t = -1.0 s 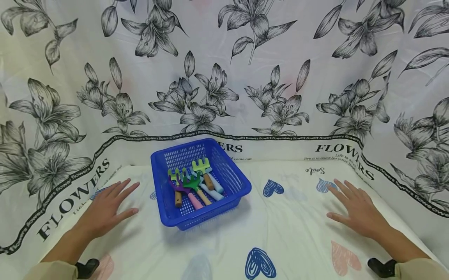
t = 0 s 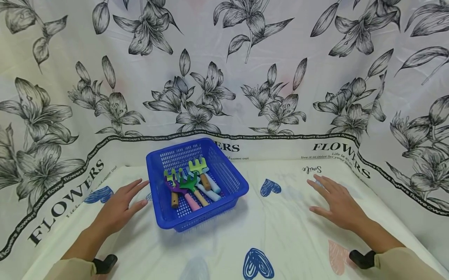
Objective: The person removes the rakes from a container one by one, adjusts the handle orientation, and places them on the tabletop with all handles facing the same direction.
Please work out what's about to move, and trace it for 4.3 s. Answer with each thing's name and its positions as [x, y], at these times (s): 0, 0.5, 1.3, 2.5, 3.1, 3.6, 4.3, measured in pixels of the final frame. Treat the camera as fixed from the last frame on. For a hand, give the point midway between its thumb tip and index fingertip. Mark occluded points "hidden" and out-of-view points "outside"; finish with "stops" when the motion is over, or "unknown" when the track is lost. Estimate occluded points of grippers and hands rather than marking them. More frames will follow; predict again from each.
left hand: [141, 191] [143, 188] [144, 181] [150, 179] stops
right hand: [306, 197] [299, 196] [286, 194] [254, 183] [236, 180] [220, 175] [200, 168]

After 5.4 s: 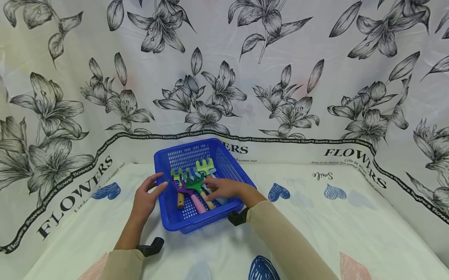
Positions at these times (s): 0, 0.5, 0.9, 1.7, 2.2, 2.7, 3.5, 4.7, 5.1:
light green rake with wooden handle: hidden [210, 171] [214, 170] [219, 169] [228, 162] [242, 156] [265, 173] [260, 177] [259, 177]

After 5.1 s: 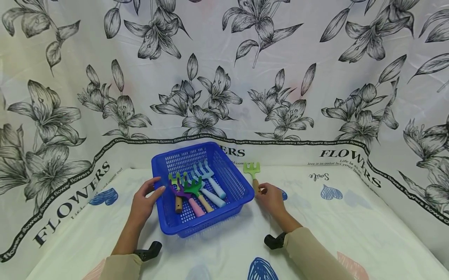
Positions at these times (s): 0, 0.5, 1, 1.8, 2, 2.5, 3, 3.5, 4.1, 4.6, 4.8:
light blue rake: [208, 194] [208, 194] [208, 194] [208, 194] [208, 194] [208, 194] [208, 194] [208, 194] [207, 189] [208, 183] [209, 183]
right hand: [253, 193] [253, 193] [254, 185] [237, 166] [229, 164] [214, 171] [201, 189] [202, 202] [202, 196] [209, 182] [209, 179]

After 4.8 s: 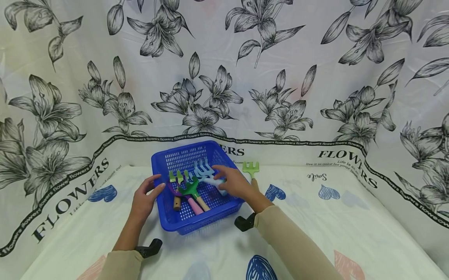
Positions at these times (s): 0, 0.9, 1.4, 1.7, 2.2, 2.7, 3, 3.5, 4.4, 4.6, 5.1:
light blue rake: [209, 181] [213, 176] [214, 167] [219, 159] [229, 155] [232, 168] [238, 162] [251, 157] [275, 169] [280, 173] [281, 175]
right hand: [209, 178] [214, 174] [220, 168] [224, 164] [237, 161] [246, 164] [255, 160] [264, 156] [284, 168] [286, 171] [285, 183]

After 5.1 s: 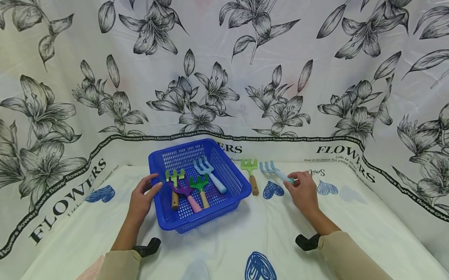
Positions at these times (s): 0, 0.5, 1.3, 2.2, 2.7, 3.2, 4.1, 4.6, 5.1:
light blue rake: [278, 173] [274, 176] [270, 176] [269, 177] stops
right hand: [283, 180] [278, 190] [273, 194] [271, 193] [264, 180] [248, 171] [234, 170] [229, 181] [223, 180]

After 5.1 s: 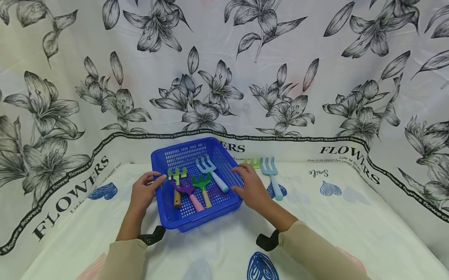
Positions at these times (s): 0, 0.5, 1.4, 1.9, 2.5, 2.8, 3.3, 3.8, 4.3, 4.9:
light blue rake: [213, 173] [213, 173] [213, 173] [211, 172] [210, 169] [211, 168] [213, 168] [213, 165] [220, 153] [230, 154]
right hand: [226, 179] [215, 176] [207, 183] [203, 192] [205, 182] [207, 177] [211, 168] [215, 161] [226, 154] [239, 160]

